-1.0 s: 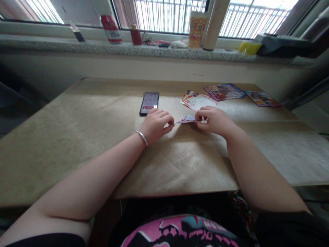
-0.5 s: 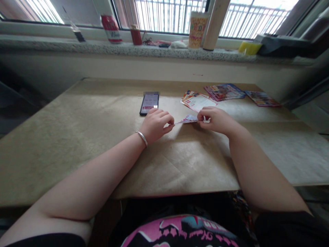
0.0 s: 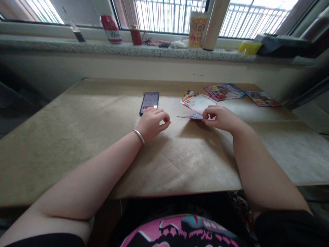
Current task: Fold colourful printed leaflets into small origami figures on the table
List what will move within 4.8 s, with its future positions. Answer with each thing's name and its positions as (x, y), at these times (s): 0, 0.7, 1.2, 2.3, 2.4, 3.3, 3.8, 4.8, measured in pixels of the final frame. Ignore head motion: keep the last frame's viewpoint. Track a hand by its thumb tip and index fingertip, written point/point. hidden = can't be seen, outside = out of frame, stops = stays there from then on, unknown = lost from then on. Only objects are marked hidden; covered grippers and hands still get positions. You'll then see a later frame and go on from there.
partly folded colourful leaflet with red border: (195, 117) (178, 127) (180, 125) (179, 134) (179, 134) (180, 132) (181, 130) (185, 116)
left hand: (170, 121)/(167, 123) (174, 127)/(176, 123) (172, 133)/(178, 126) (175, 138)/(180, 124) (175, 138)/(180, 124) (174, 137)/(177, 123) (176, 137)/(180, 123) (176, 129)/(178, 126)
right hand: (205, 121)/(205, 122) (189, 133)/(188, 134) (193, 125)/(190, 126) (186, 128)/(184, 120) (186, 127)/(185, 118) (186, 131)/(182, 119) (185, 130)/(182, 122) (190, 121)/(192, 121)

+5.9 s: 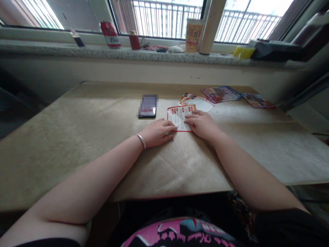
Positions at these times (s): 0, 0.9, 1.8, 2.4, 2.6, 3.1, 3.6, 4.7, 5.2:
partly folded colourful leaflet with red border: (181, 118) (179, 125) (183, 120) (185, 120) stops
left hand: (173, 137)/(177, 130) (174, 136)/(176, 127) (172, 131)/(175, 128) (170, 130)/(175, 125) (171, 130)/(177, 127) (174, 136)/(177, 127) (175, 140)/(180, 129) (174, 136)/(177, 131) (175, 137)/(177, 130)
right hand: (190, 124)/(184, 124) (183, 135)/(179, 125) (189, 132)/(185, 131) (188, 125)/(194, 127) (188, 124)/(195, 127) (189, 124)/(196, 126) (194, 124)/(196, 122) (186, 126)/(190, 127) (186, 125)/(190, 126)

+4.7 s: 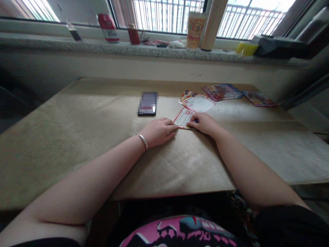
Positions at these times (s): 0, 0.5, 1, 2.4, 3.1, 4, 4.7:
partly folded colourful leaflet with red border: (187, 119) (188, 118) (187, 119) (189, 118) (189, 118) (185, 116) (181, 114)
right hand: (187, 124)/(191, 125) (187, 123)/(191, 124) (189, 124)/(192, 125) (186, 126)/(189, 126) (186, 126)/(189, 126) (182, 127)/(181, 127) (188, 122)/(182, 125)

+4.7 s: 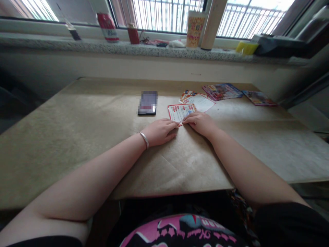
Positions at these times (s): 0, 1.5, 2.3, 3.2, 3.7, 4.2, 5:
right hand: (188, 121)/(182, 124) (187, 120)/(180, 118) (186, 122)/(183, 124) (193, 114)/(191, 114) (196, 112)/(194, 112) (196, 113)/(194, 111) (188, 121)/(184, 120)

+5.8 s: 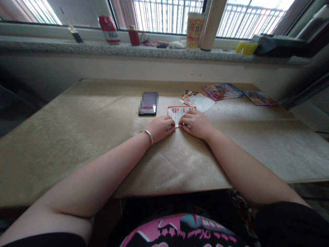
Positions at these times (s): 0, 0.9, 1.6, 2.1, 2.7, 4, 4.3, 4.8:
left hand: (175, 128)/(174, 128) (174, 126)/(172, 127) (174, 125)/(170, 126) (176, 127)/(168, 126) (176, 127)/(172, 124) (168, 124)/(164, 124) (168, 128)/(163, 127) (171, 132)/(163, 130)
right hand: (182, 126)/(180, 125) (181, 125)/(180, 126) (188, 124)/(187, 125) (189, 123)/(188, 124) (189, 124)/(188, 125) (200, 124)/(199, 124) (201, 124)/(199, 124) (200, 118)/(199, 119)

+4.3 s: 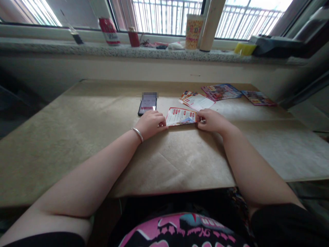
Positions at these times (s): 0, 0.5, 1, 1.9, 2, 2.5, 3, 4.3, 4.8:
partly folded colourful leaflet with red border: (182, 117) (179, 116) (176, 117) (179, 123) (179, 123) (178, 126) (176, 124) (174, 125) (173, 125)
left hand: (168, 128)/(162, 127) (170, 132)/(163, 129) (174, 132)/(174, 130) (174, 136)/(177, 128) (174, 139)/(177, 130) (175, 143)/(180, 129) (175, 138)/(176, 135) (169, 126)/(165, 127) (168, 124)/(165, 125)
right hand: (200, 124)/(198, 124) (199, 118)/(198, 118) (183, 125)/(182, 123) (188, 124)/(183, 118) (187, 124)/(185, 118) (187, 125)/(182, 118) (186, 126)/(183, 128) (184, 129)/(179, 127) (183, 129)/(178, 129)

